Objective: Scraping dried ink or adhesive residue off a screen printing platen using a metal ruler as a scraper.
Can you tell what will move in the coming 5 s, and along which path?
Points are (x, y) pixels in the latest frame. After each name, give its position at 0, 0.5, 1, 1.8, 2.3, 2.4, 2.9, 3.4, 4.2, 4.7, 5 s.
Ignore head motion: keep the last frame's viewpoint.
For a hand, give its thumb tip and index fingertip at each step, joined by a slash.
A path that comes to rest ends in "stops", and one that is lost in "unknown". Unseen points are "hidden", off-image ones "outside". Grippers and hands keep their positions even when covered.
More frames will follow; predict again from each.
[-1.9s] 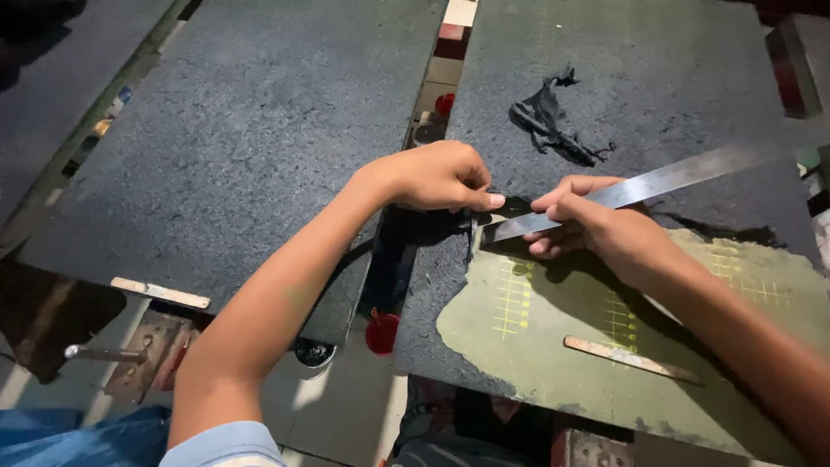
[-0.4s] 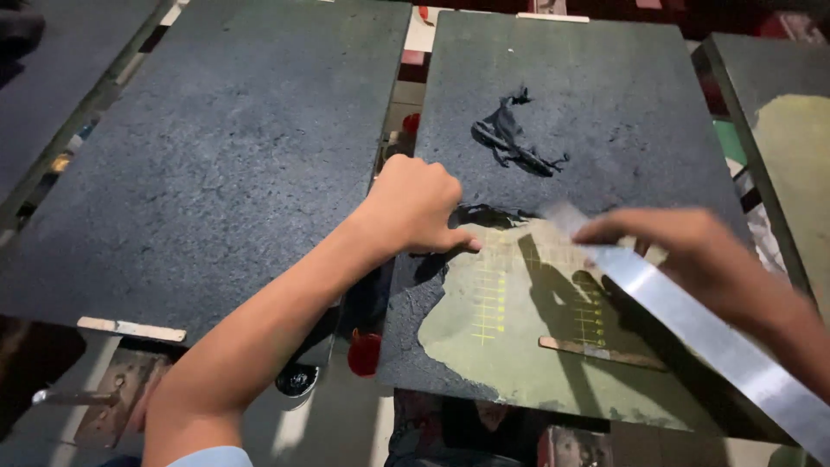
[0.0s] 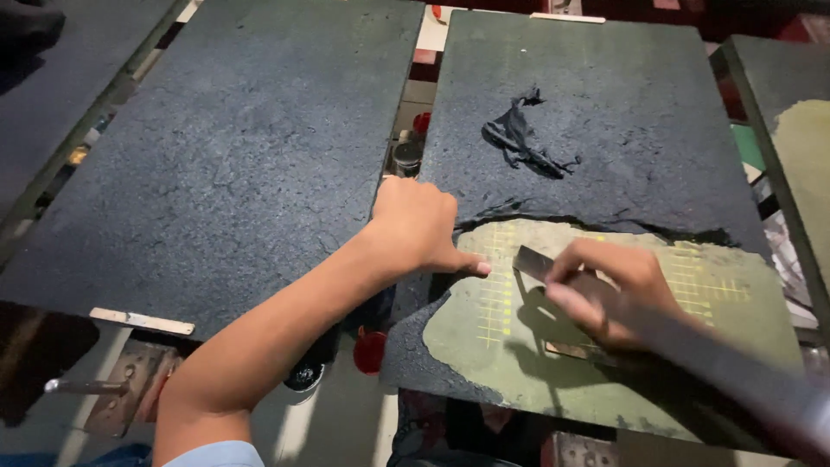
long steel ruler: (668, 337) (636, 206) (636, 205) (644, 199) (644, 199) (646, 198) (639, 199) (646, 197) (659, 194) (659, 200) (657, 205)
left hand: (494, 273)/(428, 243) (468, 259)/(429, 256) (462, 257)/(432, 266) (470, 267)/(423, 261) (446, 261)/(436, 262) (429, 230)/(415, 231) (442, 203)/(456, 188) (440, 183)/(428, 171) (463, 136)/(446, 134) (435, 109)/(452, 98) (463, 125)/(456, 114)
right hand: (552, 289)/(553, 285) (550, 227)/(534, 200) (553, 229)/(536, 200) (547, 226)/(529, 199) (549, 227)/(529, 199) (546, 231)/(528, 201) (544, 230)/(526, 204) (540, 228)/(525, 209) (529, 231)/(514, 220) stops

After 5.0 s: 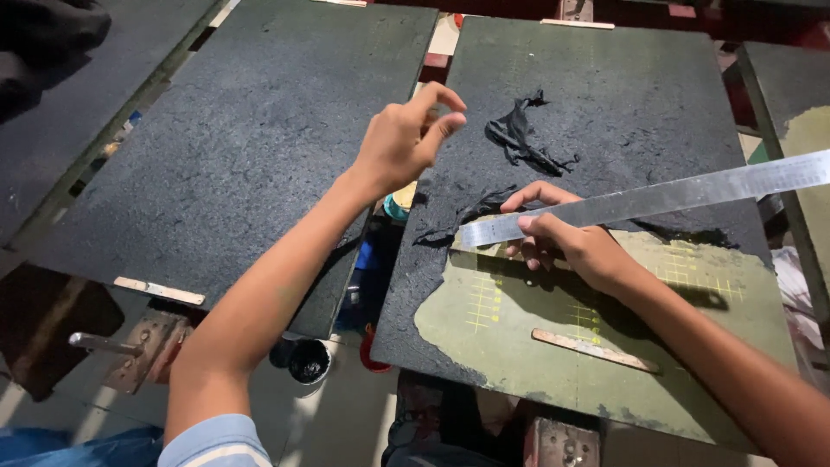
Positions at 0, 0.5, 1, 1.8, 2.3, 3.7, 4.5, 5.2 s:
long steel ruler: (648, 200) (648, 201) (659, 195) (638, 205) (629, 215) (603, 138) (634, 145) (659, 157)
left hand: (463, 120)/(457, 111) (466, 171)/(478, 138) (494, 191)/(456, 191) (462, 239)/(440, 244) (455, 239)/(438, 248) (455, 226)/(438, 237) (459, 225)/(438, 236) (485, 236)/(427, 240)
right hand: (523, 220)/(508, 215) (523, 226)/(506, 214) (539, 223)/(532, 220) (522, 232)/(517, 225) (499, 252)/(504, 245) (493, 217)/(491, 208) (502, 210)/(499, 201) (511, 202)/(504, 200)

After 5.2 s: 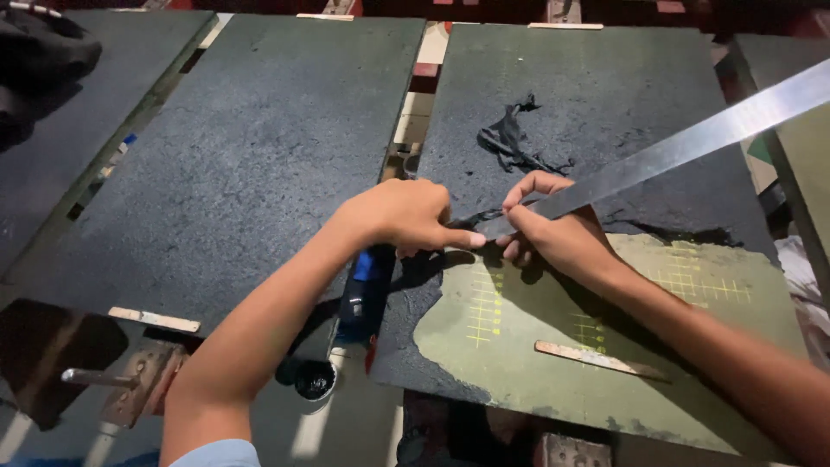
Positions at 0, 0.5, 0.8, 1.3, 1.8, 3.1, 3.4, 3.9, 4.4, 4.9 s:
long steel ruler: (655, 158) (681, 137) (666, 158) (638, 343) (640, 333) (636, 288) (652, 295) (646, 323) (649, 340) (654, 311)
peeling strip of black coating: (475, 219) (476, 219) (485, 218) (490, 210) (495, 208) stops
left hand: (482, 247)/(423, 253) (460, 201)/(403, 209) (481, 240)/(443, 212) (471, 220)/(445, 216) (474, 211)/(448, 220) (475, 209)/(451, 209) (474, 211)/(451, 209) (478, 204)/(454, 209) stops
right hand: (506, 211)/(500, 209) (559, 162)/(555, 152) (532, 169)/(533, 155) (519, 264)/(501, 253) (508, 265)/(493, 265) (518, 256)/(500, 238) (537, 255)/(517, 233) (519, 257)/(496, 242) (522, 253)/(503, 249) (552, 238)/(529, 237)

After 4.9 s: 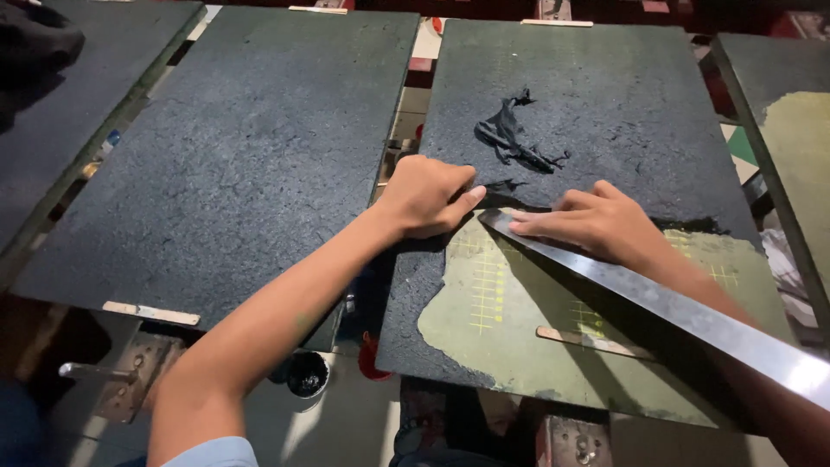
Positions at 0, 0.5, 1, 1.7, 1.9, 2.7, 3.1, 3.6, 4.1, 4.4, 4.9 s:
long steel ruler: (648, 294) (664, 281) (668, 286) (653, 327) (659, 325) (655, 307) (645, 314) (663, 277) (647, 313) (674, 277) (653, 314)
peeling strip of black coating: (498, 196) (493, 198) (513, 209) (509, 201) (510, 200) (507, 199) (511, 198) stops
left hand: (482, 194)/(456, 193) (509, 217)/(446, 198) (503, 214)/(487, 196) (490, 190)/(481, 186) (490, 191)/(482, 187) (498, 191)/(479, 187) stops
right hand: (550, 227)/(528, 226) (589, 227)/(539, 216) (593, 235)/(543, 219) (523, 244)/(507, 243) (528, 232)/(506, 234) (533, 229)/(522, 227) (533, 243)/(510, 230) (586, 245)/(546, 219) (555, 223)/(523, 229) (584, 235)/(568, 227) (554, 227)/(521, 224)

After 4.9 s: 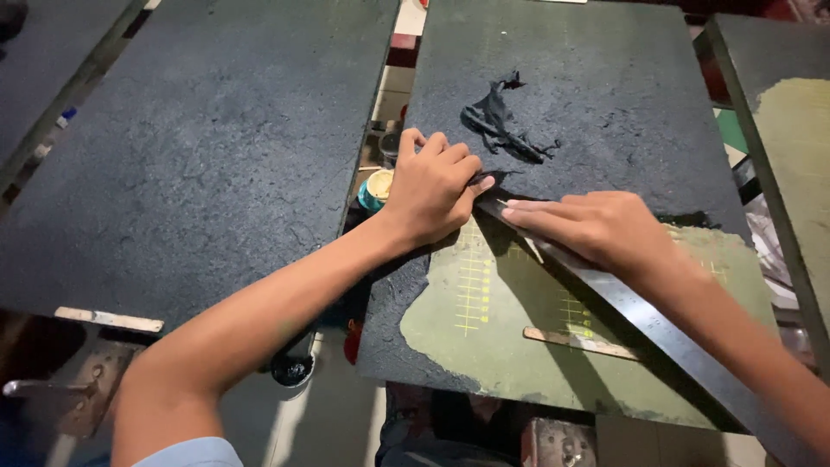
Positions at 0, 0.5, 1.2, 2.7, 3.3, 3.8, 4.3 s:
long steel ruler: (645, 315) (680, 264) (751, 267) (775, 329) (713, 337) (700, 343) (704, 349)
peeling strip of black coating: (502, 188) (508, 189) (526, 201) (629, 209) (603, 204) (581, 200) (580, 202)
left hand: (487, 178)/(463, 181) (488, 177)/(472, 172) (521, 156)/(503, 128) (629, 183)/(560, 183) (587, 191)/(568, 180) (588, 116)/(574, 144) (556, 207)/(543, 190)
right hand: (543, 222)/(509, 219) (601, 227)/(598, 214) (675, 129)/(683, 107) (670, 286)/(653, 252) (607, 267)/(587, 237) (612, 261)/(596, 241) (615, 262)/(599, 238)

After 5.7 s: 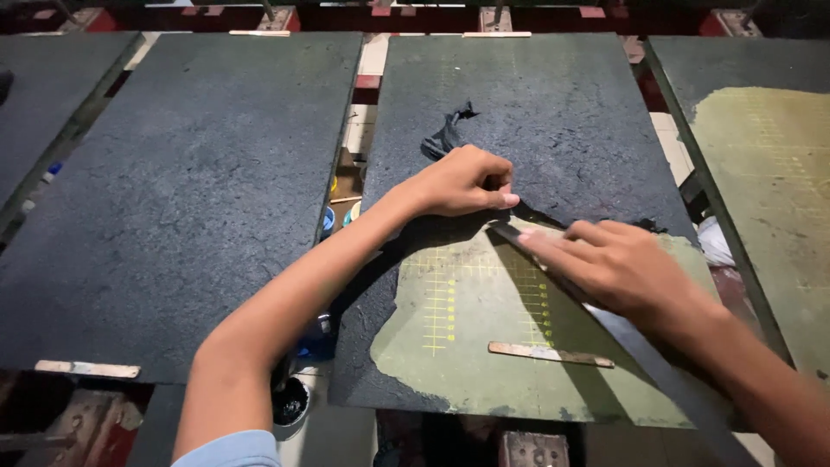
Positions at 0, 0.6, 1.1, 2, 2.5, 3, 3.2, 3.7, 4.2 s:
long steel ruler: (622, 335) (650, 311) (663, 298) (704, 287) (714, 295) (720, 248) (701, 285) (665, 331) (649, 336)
crumpled black residue scrap: (446, 134) (446, 134) (446, 134) (446, 134) (446, 134) (530, 125) (507, 126) stops
peeling strip of black coating: (525, 210) (527, 211) (527, 209) (547, 216) (550, 203) (564, 220) (560, 218) (557, 215) (557, 212)
left hand: (517, 201)/(496, 200) (517, 200)/(494, 197) (515, 198)/(495, 195) (542, 193)/(505, 183) (543, 217)/(532, 196) (542, 213)/(528, 207) (541, 208)/(525, 203) (544, 205)/(529, 205) (545, 203)/(531, 206)
right hand: (554, 263)/(525, 237) (575, 255)/(544, 228) (609, 259)/(562, 222) (662, 239)/(593, 212) (631, 231)/(590, 199) (646, 230)/(637, 186) (626, 265)/(595, 244) (588, 256)/(556, 243) (584, 260)/(551, 242)

